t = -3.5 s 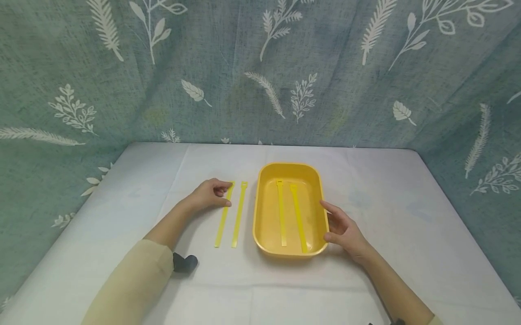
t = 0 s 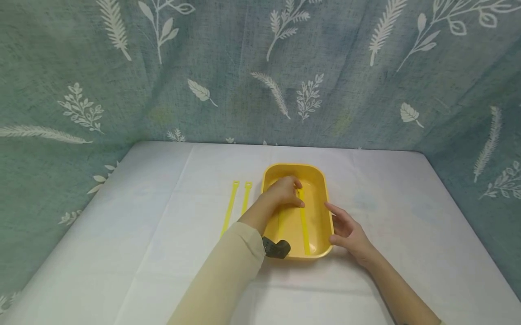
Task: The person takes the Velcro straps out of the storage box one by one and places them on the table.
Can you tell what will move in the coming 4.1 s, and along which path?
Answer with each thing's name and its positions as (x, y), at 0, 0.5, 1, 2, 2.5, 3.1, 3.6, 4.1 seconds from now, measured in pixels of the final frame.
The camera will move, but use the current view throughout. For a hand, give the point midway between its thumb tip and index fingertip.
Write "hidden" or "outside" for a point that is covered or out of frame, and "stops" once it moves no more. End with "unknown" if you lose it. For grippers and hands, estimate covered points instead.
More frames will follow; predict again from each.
yellow Velcro strap: (304, 220) (306, 221) (308, 214) (298, 199) (284, 189) (256, 183) (236, 191) (217, 207)
left hand: (293, 196) (297, 195) (302, 186) (297, 169) (279, 159) (254, 155) (233, 164) (217, 180)

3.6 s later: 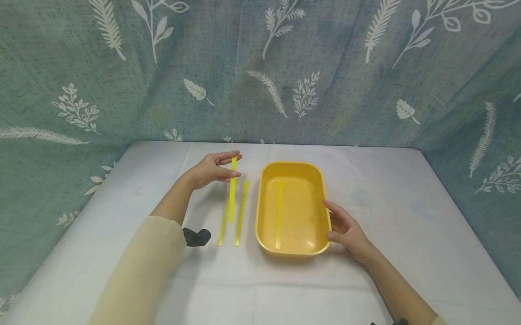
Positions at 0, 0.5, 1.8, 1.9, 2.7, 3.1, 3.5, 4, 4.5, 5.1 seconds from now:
yellow Velcro strap: (233, 190) (217, 206) (217, 211) (217, 211) (218, 210) (212, 211) stops
left hand: (230, 163) (214, 180) (214, 188) (214, 188) (213, 183) (221, 172) (238, 166) (260, 165) (277, 176) (275, 190)

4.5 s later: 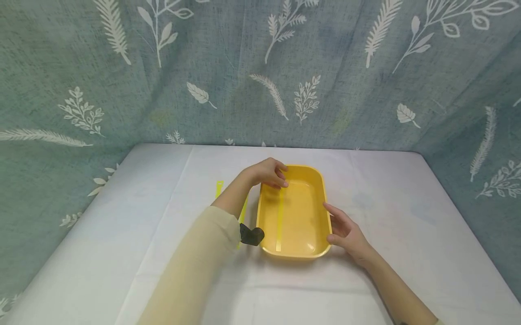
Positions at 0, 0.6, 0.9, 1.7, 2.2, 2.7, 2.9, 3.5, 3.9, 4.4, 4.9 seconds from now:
yellow Velcro strap: (280, 217) (280, 217) (292, 218) (296, 219) (301, 219) (301, 218) (300, 219) (305, 214) (307, 212) (303, 206) (293, 195)
left hand: (278, 178) (276, 193) (282, 191) (287, 191) (291, 193) (292, 188) (296, 189) (301, 188) (303, 186) (298, 182) (288, 168)

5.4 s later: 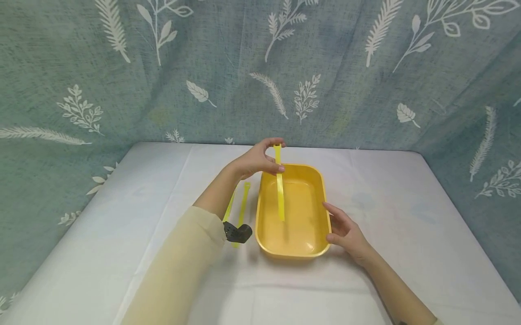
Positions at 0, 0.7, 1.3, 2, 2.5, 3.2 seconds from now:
yellow Velcro strap: (280, 183) (239, 181) (208, 203) (198, 210) stops
left hand: (274, 154) (235, 153) (208, 172) (199, 187) (200, 189) (199, 191)

